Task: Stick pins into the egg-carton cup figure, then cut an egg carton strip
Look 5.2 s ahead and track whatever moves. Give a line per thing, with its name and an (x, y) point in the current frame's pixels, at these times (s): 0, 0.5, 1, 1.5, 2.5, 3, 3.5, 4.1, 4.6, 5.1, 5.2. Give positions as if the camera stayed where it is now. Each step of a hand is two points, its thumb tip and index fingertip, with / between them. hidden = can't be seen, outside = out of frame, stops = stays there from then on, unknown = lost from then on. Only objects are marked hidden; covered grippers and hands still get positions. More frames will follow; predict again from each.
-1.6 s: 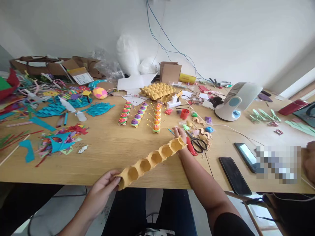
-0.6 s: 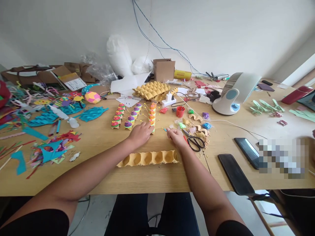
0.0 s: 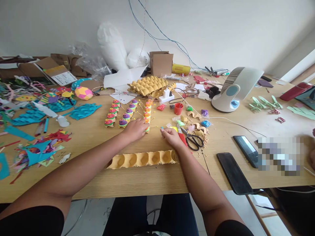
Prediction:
yellow egg carton strip: (143, 159) (143, 159) (143, 159) (142, 166) (137, 147) stops
left hand: (144, 131)/(147, 127) (142, 128)/(145, 125) (143, 130)/(146, 125) (145, 164)/(149, 159) (163, 161)/(168, 158) (160, 158)/(165, 157) (161, 159)/(165, 157) (161, 159)/(166, 157) (161, 159)/(165, 158) (160, 153)/(164, 150) (158, 149)/(162, 142)
right hand: (160, 129)/(165, 138) (159, 130)/(165, 139) (159, 130)/(164, 138) (165, 129)/(162, 128) (172, 121)/(173, 122) (170, 121)/(172, 126) (192, 123)/(193, 126) (185, 137)/(186, 136) (177, 132)/(176, 130) (182, 129)/(179, 126) (181, 130)/(178, 128)

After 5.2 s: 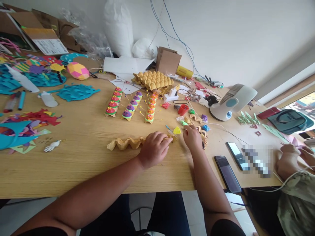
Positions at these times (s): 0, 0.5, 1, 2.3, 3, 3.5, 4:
yellow egg carton strip: (141, 142) (141, 142) (141, 138) (144, 139) (154, 105) (140, 116) (131, 141)
black-handled scissors: (199, 141) (199, 141) (191, 135) (186, 131) (189, 132) (179, 139) (183, 136)
left hand: (167, 147)/(172, 140) (165, 144)/(167, 144) (162, 142)/(165, 143) (168, 146)/(174, 142) (158, 131)/(158, 123) (152, 125)/(155, 121) (157, 133)/(149, 124)
right hand: (186, 131)/(183, 128) (181, 133)/(178, 127) (193, 139)/(192, 135) (176, 134)/(177, 129) (177, 138)/(178, 130) (171, 143)/(172, 133) (174, 137)/(176, 131)

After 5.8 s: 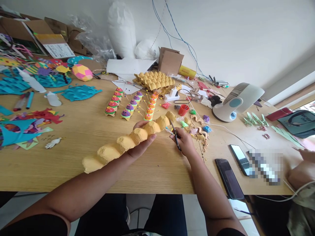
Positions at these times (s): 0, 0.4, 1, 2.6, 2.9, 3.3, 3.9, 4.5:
black-handled scissors: (175, 135) (178, 138) (175, 137) (200, 102) (195, 107) (187, 136) (200, 118) (192, 117)
red utility knife: (180, 148) (180, 148) (180, 148) (180, 148) (180, 148) (180, 148) (199, 126) (184, 113)
right hand: (170, 135)/(171, 134) (173, 140)/(172, 138) (177, 138)/(173, 133) (196, 97)/(196, 100) (191, 105)/(195, 103) (184, 136)/(187, 131) (196, 119)/(198, 117) (187, 119)/(190, 114)

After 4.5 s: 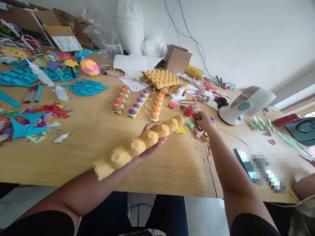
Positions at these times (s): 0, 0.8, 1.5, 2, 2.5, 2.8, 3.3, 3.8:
black-handled scissors: (198, 118) (188, 112) (191, 116) (206, 129) (210, 131) (218, 130) (216, 130) (214, 116)
red utility knife: (193, 115) hidden hidden (199, 120) stops
light green clay packet: (190, 125) (179, 110) (177, 110) stops
right hand: (194, 120)/(196, 115) (183, 114)/(186, 110) (185, 117)/(189, 113) (200, 130)/(205, 125) (201, 131)/(206, 127) (210, 129)/(214, 125) (212, 129)/(213, 125) (208, 116)/(212, 112)

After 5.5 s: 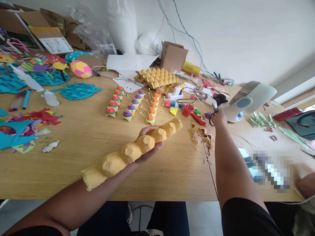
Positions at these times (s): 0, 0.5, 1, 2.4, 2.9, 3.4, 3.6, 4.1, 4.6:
yellow egg carton strip: (137, 149) (137, 149) (146, 142) (151, 142) stops
black-handled scissors: hidden (210, 116) (215, 96) (199, 109) (200, 108) (208, 106) (192, 100) (181, 98) (205, 119)
dark green clay packet: (197, 111) (197, 111) (197, 111) hidden hidden (204, 106) (186, 103) (173, 105) (173, 105)
purple clay packet: (208, 116) (206, 115) (208, 98) (180, 104) stops
left hand: (163, 143)/(156, 128) (163, 143)/(157, 127) (168, 149)/(168, 136) (169, 155)/(170, 143) stops

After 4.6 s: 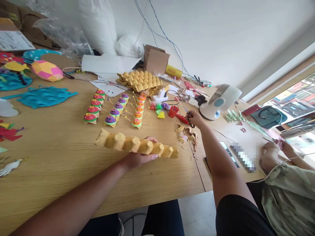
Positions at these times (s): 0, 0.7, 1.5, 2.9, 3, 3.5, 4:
yellow egg carton strip: (138, 145) (138, 145) (137, 146) (133, 145) (131, 145) (124, 145) (109, 168)
black-handled scissors: (190, 119) (195, 123) (209, 125) (211, 175) (212, 174) (180, 153) (181, 154)
red utility knife: (183, 119) (188, 120) (202, 123) (175, 124) stops
left hand: (157, 155)/(157, 144) (157, 155)/(157, 144) (157, 155)/(157, 144) (155, 151)/(153, 140) (154, 151)/(152, 139) (151, 145)/(147, 135) (141, 163)/(136, 149)
right hand: (186, 118)/(187, 115) (191, 124)/(192, 120) (203, 126)/(205, 123) (210, 176)/(214, 171) (210, 175)/(214, 170) (175, 149)/(175, 144) (182, 148)/(176, 144)

